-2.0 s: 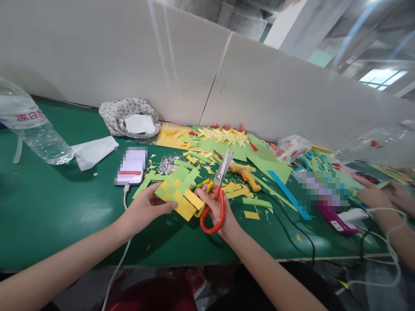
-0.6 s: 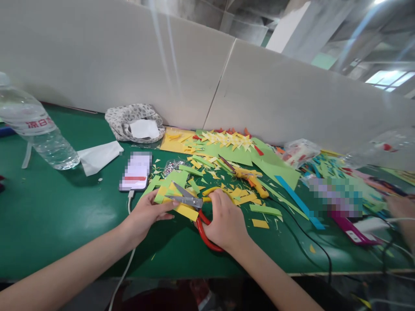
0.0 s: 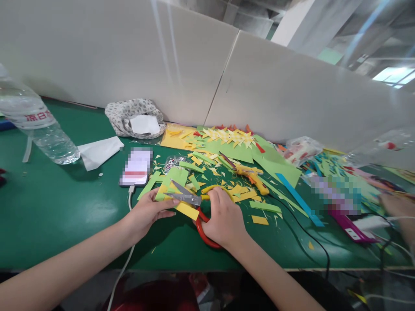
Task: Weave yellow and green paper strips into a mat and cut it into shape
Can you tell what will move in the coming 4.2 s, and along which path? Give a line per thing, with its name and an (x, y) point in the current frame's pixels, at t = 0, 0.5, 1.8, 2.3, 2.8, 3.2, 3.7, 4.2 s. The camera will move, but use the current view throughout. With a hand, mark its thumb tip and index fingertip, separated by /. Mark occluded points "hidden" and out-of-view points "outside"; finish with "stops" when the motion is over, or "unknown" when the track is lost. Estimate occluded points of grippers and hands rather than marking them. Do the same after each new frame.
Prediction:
yellow and green woven paper mat: (174, 188) (173, 187) (174, 190) (178, 188) (183, 188) (183, 191) (179, 193) (183, 203)
scissors with red and yellow handles: (202, 205) (202, 205) (203, 202) (214, 192) (218, 191) (219, 192) (230, 193) (206, 215)
left hand: (181, 200)/(177, 192) (181, 201)/(179, 191) (181, 198)/(177, 188) (184, 200)/(178, 185) (182, 204)/(174, 181) (183, 202)/(175, 171) (181, 203)/(174, 177) (183, 213)/(180, 187)
right hand: (200, 212)/(206, 200) (201, 211)/(205, 200) (204, 205)/(210, 201) (194, 209)/(206, 197) (198, 205)/(209, 196) (197, 204)/(208, 195) (204, 204)/(217, 196) (198, 221)/(201, 209)

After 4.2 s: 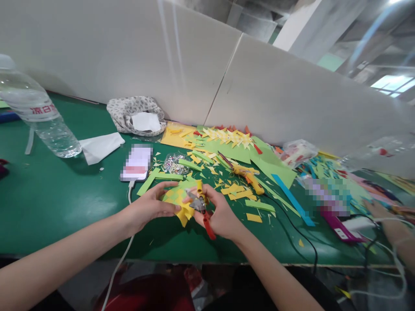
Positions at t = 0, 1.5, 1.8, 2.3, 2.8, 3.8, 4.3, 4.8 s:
yellow and green woven paper mat: (182, 198) (187, 220) (185, 215) (187, 217) (191, 198) (190, 212) (190, 218) (190, 207)
scissors with red and yellow handles: (204, 210) (209, 217) (211, 212) (209, 217) (206, 192) (209, 189) (210, 189) (213, 187)
left hand: (181, 207)/(179, 183) (184, 226)/(190, 199) (185, 224)/(189, 199) (185, 222)/(189, 200) (181, 204)/(181, 198) (186, 209)/(180, 206) (186, 209)/(180, 206) (187, 208)/(182, 201)
right hand: (195, 215)/(199, 204) (193, 225)/(201, 213) (191, 227)/(202, 211) (189, 228)/(201, 212) (187, 207)/(199, 194) (191, 208)/(200, 198) (192, 210)/(199, 200) (190, 202)/(199, 193)

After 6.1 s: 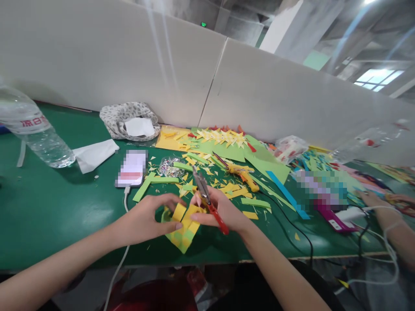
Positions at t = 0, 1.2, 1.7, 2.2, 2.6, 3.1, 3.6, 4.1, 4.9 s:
yellow and green woven paper mat: (184, 227) (167, 198) (167, 199) (168, 201) (168, 200) (168, 202) stops
scissors with red and yellow handles: (209, 202) (195, 198) stops
left hand: (180, 223)/(183, 203) (170, 188)/(171, 185) (171, 191)/(170, 189) (172, 194)/(173, 189) (172, 192)/(171, 189) (172, 192)/(172, 190) (173, 192)/(173, 190) (173, 188)/(173, 188) (171, 187)/(173, 185)
right hand: (192, 222)/(199, 205) (189, 202)/(201, 195) (188, 204)/(200, 196) (188, 206)/(200, 197) (188, 205)/(199, 197) (188, 204)/(200, 199) (188, 204)/(200, 200) (188, 205)/(201, 200) (191, 206)/(200, 200)

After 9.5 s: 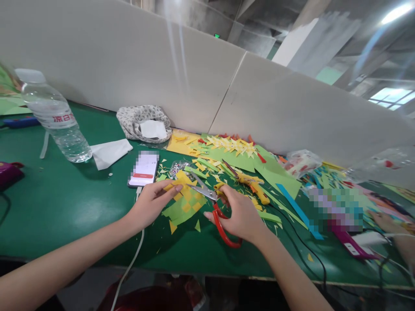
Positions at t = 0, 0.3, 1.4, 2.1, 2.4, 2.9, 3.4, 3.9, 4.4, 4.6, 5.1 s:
yellow and green woven paper mat: (185, 200) (181, 201) (187, 215) (188, 212) (187, 215) (189, 209) (182, 196) (185, 208) (182, 191) stops
scissors with red and yellow handles: (217, 200) (210, 204) (206, 209) (206, 207) (206, 207) (214, 195) (220, 190) (221, 191) (221, 191) (220, 191) (234, 182)
left hand: (182, 186)/(181, 195) (179, 185)/(180, 191) (187, 196)/(190, 203) (188, 195)/(191, 201) (188, 198)/(187, 207) (185, 192)/(184, 200) (182, 189)/(179, 188) (189, 205)/(186, 194) (183, 191)/(181, 187) (183, 191)/(180, 186) (181, 188)/(178, 185)
right hand: (210, 212)/(221, 203) (204, 216)/(215, 207) (200, 220)/(216, 216) (201, 217)/(217, 215) (202, 220)/(218, 214) (207, 202)/(219, 201) (223, 193)/(226, 186) (195, 205)/(199, 207) (223, 204)/(223, 194) (231, 205)/(229, 195) (226, 189)/(239, 185)

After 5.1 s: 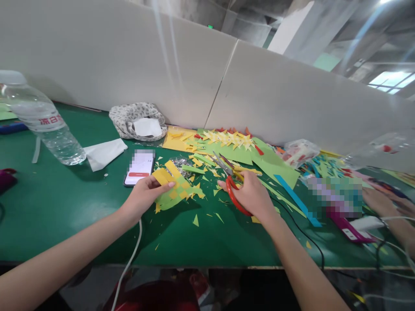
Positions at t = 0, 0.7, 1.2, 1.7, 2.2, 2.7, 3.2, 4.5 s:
yellow and green woven paper mat: (174, 187) (175, 200) (177, 204) (177, 204) (179, 190) (183, 198) (205, 170) (190, 206)
scissors with red and yellow handles: (231, 175) (198, 198) (199, 200) (198, 201) (214, 185) (219, 185) (245, 181) (217, 192)
left hand: (176, 185)/(173, 182) (179, 191)/(181, 187) (181, 193)/(183, 190) (182, 193)/(184, 190) (178, 183)/(177, 182) (175, 181)/(174, 178) (182, 192)/(182, 192) (183, 194)/(184, 184)
right hand: (222, 183)/(236, 179) (192, 206)/(205, 193) (191, 209)/(206, 200) (190, 210)/(207, 205) (204, 185)/(207, 200) (199, 197)/(211, 191) (219, 181)/(230, 185) (196, 204)/(210, 196)

